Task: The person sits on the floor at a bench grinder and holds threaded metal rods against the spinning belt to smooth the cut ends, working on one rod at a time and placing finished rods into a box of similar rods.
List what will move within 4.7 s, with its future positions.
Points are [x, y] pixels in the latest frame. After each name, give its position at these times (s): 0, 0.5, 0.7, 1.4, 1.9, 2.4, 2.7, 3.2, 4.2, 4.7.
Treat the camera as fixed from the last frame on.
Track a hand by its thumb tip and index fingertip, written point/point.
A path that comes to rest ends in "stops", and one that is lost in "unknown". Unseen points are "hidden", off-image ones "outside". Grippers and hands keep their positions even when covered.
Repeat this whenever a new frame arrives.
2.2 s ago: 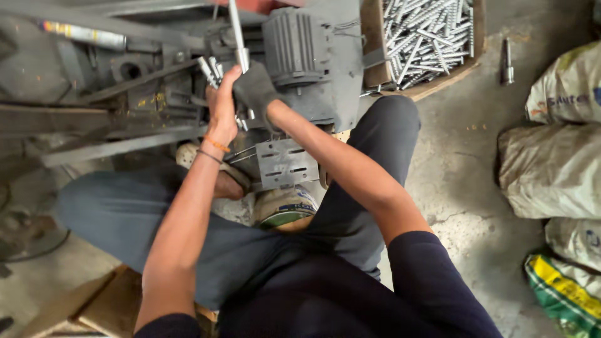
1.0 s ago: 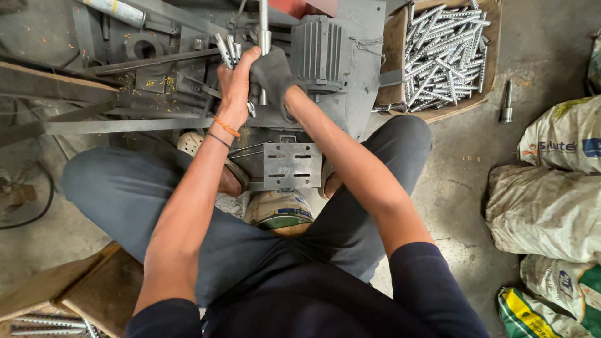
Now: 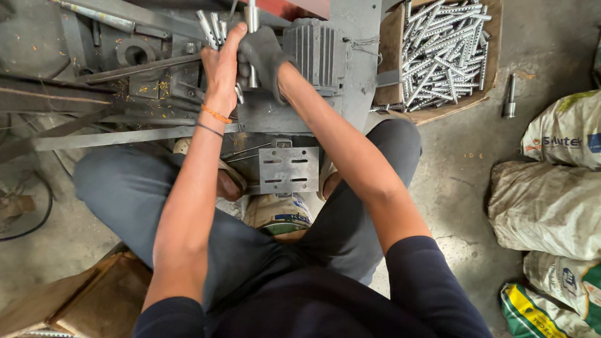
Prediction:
steel socket-ended rod holder: [253, 47] [255, 37] [255, 34] [250, 26] [251, 23] [248, 25] [246, 38] [248, 68] [262, 98] [271, 109]
perforated silver metal rod: [252, 3] hidden hidden hidden hidden hidden outside [249, 14] [255, 47] [226, 72]
bunch of silver metal rods: [219, 45] [221, 33] [220, 31] [213, 26] [215, 28] [214, 34] [212, 49] [214, 82] [228, 116] [175, 84]
left hand: [241, 26]/[234, 52] [240, 10]/[230, 46] [240, 9]/[230, 44] [234, 1]/[222, 27] [237, 5]/[228, 31] [235, 12]/[224, 34] [232, 32]/[225, 52] [233, 64]/[226, 83] [247, 102]/[242, 115] [171, 84]/[163, 77]
right hand: [229, 37]/[234, 50] [232, 19]/[238, 31] [232, 14]/[236, 27] outside/[231, 19] outside/[231, 13] [224, 2]/[226, 18] [222, 18]/[222, 33] [221, 46]/[225, 57] [236, 86]/[242, 102] [247, 115]/[257, 101]

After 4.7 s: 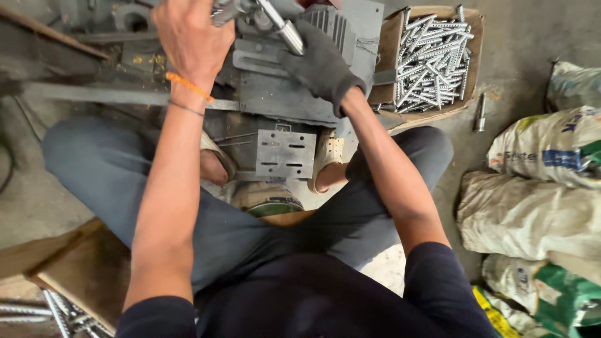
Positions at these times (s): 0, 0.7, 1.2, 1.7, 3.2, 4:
steel socket-ended rod holder: [306, 56] [323, 87] [309, 90] [317, 84] [299, 91] [297, 59]
perforated silver metal rod: [270, 11] [260, 22] [244, 31] [257, 19] [266, 18] outside
bunch of silver metal rods: [224, 11] [163, 35] [173, 31] [163, 22] [235, 19] [275, 73]
left hand: [218, 11]/[214, 0] outside outside outside [258, 29]/outside [293, 57]/[285, 74]
right hand: [284, 57]/[293, 47] [307, 77]/[308, 89] [293, 78]/[299, 93] [303, 70]/[305, 88] [277, 88]/[279, 88] [282, 43]/[284, 49]

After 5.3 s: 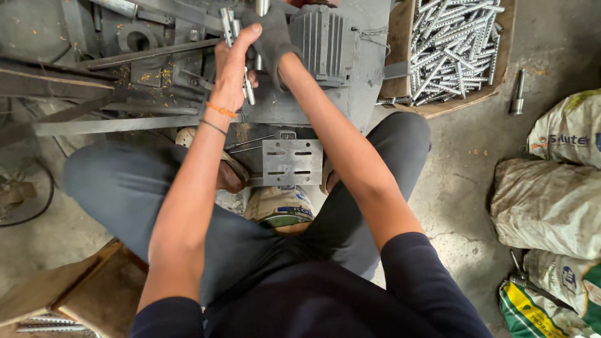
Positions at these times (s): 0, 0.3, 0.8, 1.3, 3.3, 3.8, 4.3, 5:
steel socket-ended rod holder: [260, 35] [258, 21] [261, 13] [257, 13] [360, 104] [293, 143] [277, 122] [289, 108]
perforated silver metal rod: hidden hidden hidden hidden hidden [231, 96] [220, 95] [278, 58]
bunch of silver metal rods: [237, 53] [236, 33] [237, 22] [233, 22] [165, 72] hidden hidden [251, 95]
left hand: [254, 28]/[247, 48] [254, 8]/[244, 25] outside/[247, 18] outside/[242, 19] [146, 58]/[158, 42] unknown
right hand: [236, 7]/[245, 22] outside/[242, 2] outside outside [356, 76]/[347, 90] [266, 143]/[273, 132] [257, 134]/[269, 99] [265, 98]/[269, 97]

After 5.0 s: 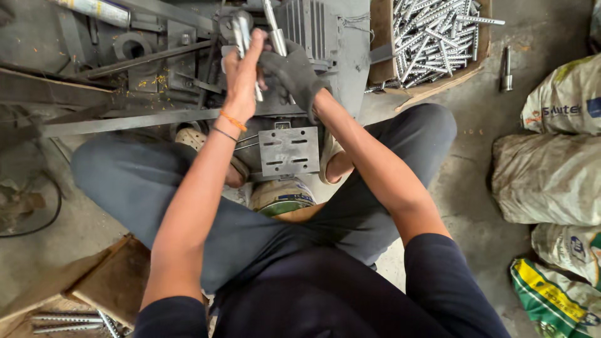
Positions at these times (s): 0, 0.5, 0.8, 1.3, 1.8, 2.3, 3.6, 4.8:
steel socket-ended rod holder: [284, 64] [256, 57] [257, 57] [257, 61] [254, 60] [250, 57] [237, 25] outside
perforated silver metal rod: [269, 13] [250, 5] [250, 0] [251, 2] outside outside outside hidden
bunch of silver metal rods: [247, 54] [237, 56] [236, 58] [234, 59] [230, 56] [225, 55] [214, 28] outside
left hand: [255, 36]/[264, 46] [246, 42]/[258, 47] [244, 44]/[256, 48] [244, 47]/[255, 51] [240, 45]/[249, 50] [236, 42]/[244, 48] [222, 6]/[233, 14] outside
right hand: [260, 54]/[264, 56] [236, 37]/[243, 43] [240, 38]/[242, 42] [240, 46]/[242, 52] [235, 43]/[237, 50] [231, 43]/[233, 47] [213, 12]/[218, 24] outside

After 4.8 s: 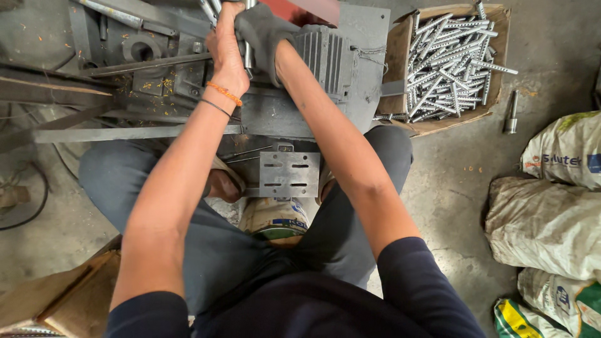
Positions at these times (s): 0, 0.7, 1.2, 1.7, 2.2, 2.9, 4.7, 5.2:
steel socket-ended rod holder: [250, 34] [249, 26] [238, 25] [241, 22] [241, 44] [248, 95] [338, 147] [313, 155]
perforated silver metal rod: hidden hidden hidden hidden [245, 3] [254, 36] [271, 86] [241, 91]
bunch of silver metal rods: [218, 21] [215, 9] [205, 11] [205, 9] [203, 42] [213, 93] hidden hidden
left hand: [236, 5]/[244, 15] outside/[236, 10] outside/[218, 17] outside/[223, 14] [202, 14]/[223, 41] [212, 69]/[231, 96] unknown
right hand: [229, 40]/[229, 37] [229, 19]/[227, 21] outside/[220, 7] outside/[219, 8] [211, 25]/[217, 41] [219, 83]/[225, 91] [317, 138]/[323, 144] [301, 148]/[308, 157]

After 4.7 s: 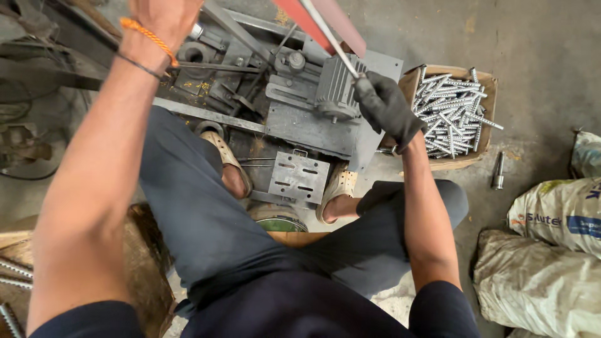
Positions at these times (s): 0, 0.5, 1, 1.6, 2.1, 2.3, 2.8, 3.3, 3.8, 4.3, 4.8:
steel socket-ended rod holder: [370, 99] [351, 98] [353, 92] [329, 91] [302, 80] [300, 80] [298, 70] [303, 38] [311, 21] [310, 20] [303, 16]
perforated silver metal rod: [330, 36] [309, 31] [316, 25] [325, 33] [312, 30] [311, 30] [310, 25] [313, 6] hidden hidden hidden
bunch of silver metal rods: hidden hidden hidden [305, 26] [287, 63] [282, 64] [277, 56] [281, 23] [288, 7] [288, 2] outside
right hand: [357, 83]/[356, 99] [344, 84]/[343, 105] [346, 75]/[346, 97] [313, 77]/[314, 78] [293, 62]/[290, 70] [288, 63]/[286, 71] [285, 49]/[285, 60] [290, 18]/[289, 31] outside/[293, 4] outside outside

